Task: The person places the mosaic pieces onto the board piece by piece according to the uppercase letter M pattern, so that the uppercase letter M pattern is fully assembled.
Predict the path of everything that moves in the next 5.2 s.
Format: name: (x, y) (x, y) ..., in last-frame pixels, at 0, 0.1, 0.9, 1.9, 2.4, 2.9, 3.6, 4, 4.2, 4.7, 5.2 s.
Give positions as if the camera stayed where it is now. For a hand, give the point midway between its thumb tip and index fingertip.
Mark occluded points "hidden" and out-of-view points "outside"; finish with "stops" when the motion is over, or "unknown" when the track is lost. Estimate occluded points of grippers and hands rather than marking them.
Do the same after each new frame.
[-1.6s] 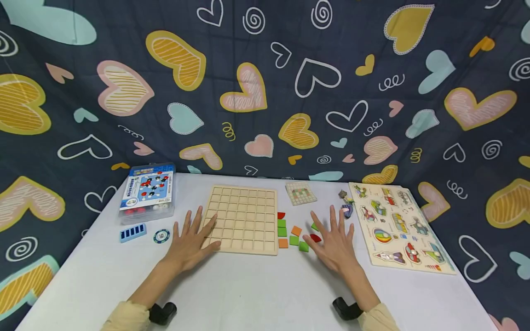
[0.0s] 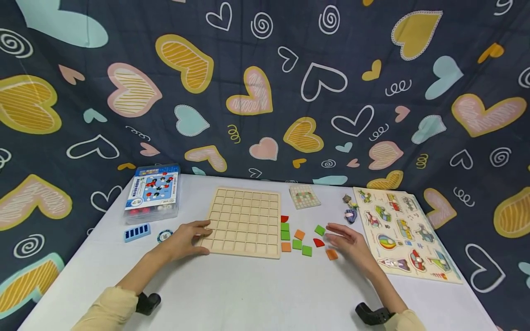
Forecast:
red quarter-circle tile: (284, 219) (284, 219) (284, 219) (284, 219) (284, 219) (287, 216) (286, 214) (285, 210) (282, 210) (267, 209) (251, 208)
right hand: (327, 231) (325, 229) (292, 214) (284, 211) (282, 217) (286, 218) (284, 215) (283, 212) (279, 211) (265, 210) (248, 210)

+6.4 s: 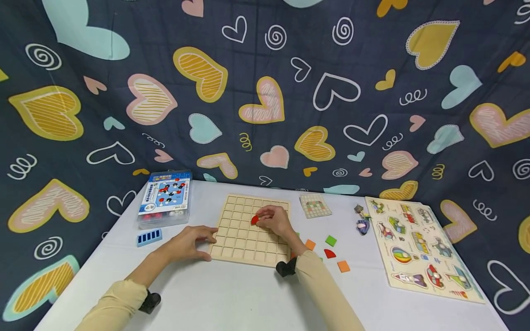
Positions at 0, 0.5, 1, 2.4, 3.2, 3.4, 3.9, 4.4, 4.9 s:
red quarter-circle tile: (255, 220) (246, 215) (237, 214) stops
green square tile: (331, 241) (331, 241) (331, 241) (331, 241) (331, 241) (331, 240) (332, 239) (330, 234) (317, 227)
right hand: (254, 219) (245, 214) (236, 213) (235, 215) (282, 216) (301, 219) (331, 237) (331, 233) (318, 225)

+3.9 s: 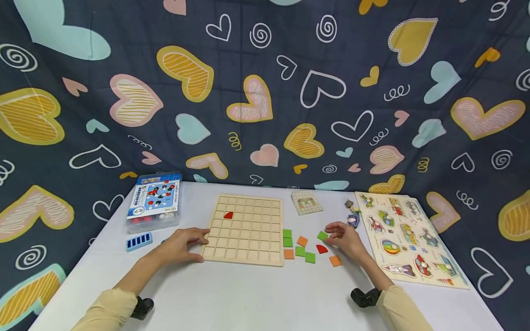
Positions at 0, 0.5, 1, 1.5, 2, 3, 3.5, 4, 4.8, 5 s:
green square tile: (323, 235) (321, 231) (308, 223) (285, 219) (264, 216) (239, 215) stops
right hand: (323, 233) (322, 229) (309, 222) (286, 216) (264, 213) (238, 213) (238, 212) (263, 210) (329, 234) (336, 247)

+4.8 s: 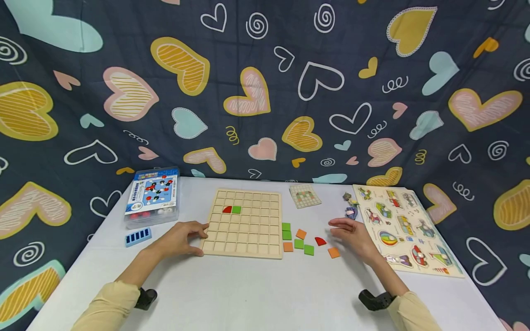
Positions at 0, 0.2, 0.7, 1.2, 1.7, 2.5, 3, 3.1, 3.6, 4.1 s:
orange square tile: (334, 252) (334, 252) (333, 253) (334, 247) (319, 234) (282, 214) (262, 211) (261, 211) (252, 210) (246, 210)
right hand: (327, 227) (334, 240) (334, 253) (335, 247) (320, 233) (281, 213) (262, 210) (260, 210) (251, 209) (246, 209)

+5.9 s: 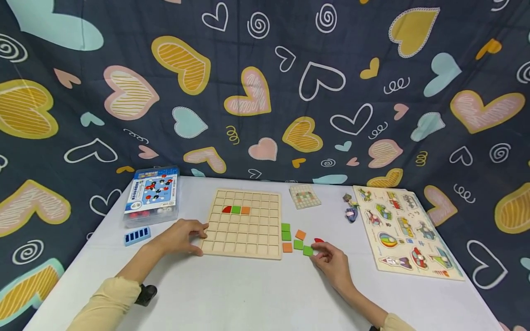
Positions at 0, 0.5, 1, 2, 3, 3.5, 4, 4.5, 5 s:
green square tile: (308, 251) (307, 245) (290, 229) (262, 211) (255, 212) stops
red quarter-circle tile: (319, 241) (319, 241) (319, 241) (319, 241) (320, 242) (320, 243) (321, 238) (305, 223) (279, 214)
right hand: (308, 253) (308, 246) (291, 229) (262, 211) (286, 217) (319, 241) (318, 240) (303, 224) (277, 213)

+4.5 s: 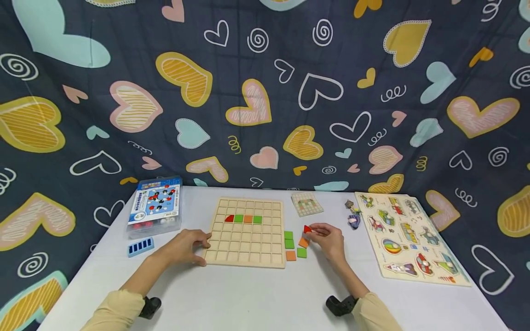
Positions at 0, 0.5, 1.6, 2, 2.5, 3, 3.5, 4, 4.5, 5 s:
red quarter-circle tile: (308, 230) (281, 221) (266, 221) (266, 221) (266, 221) (266, 221) (266, 221) (266, 221) hidden hidden
green square tile: (301, 253) (301, 253) (301, 253) (301, 253) (301, 253) (302, 253) (301, 249) (275, 236) (249, 226) (238, 226)
right hand: (305, 230) (279, 220) (269, 218) (300, 232) (303, 253) (301, 254) (301, 249) (275, 235) (249, 226) (237, 226)

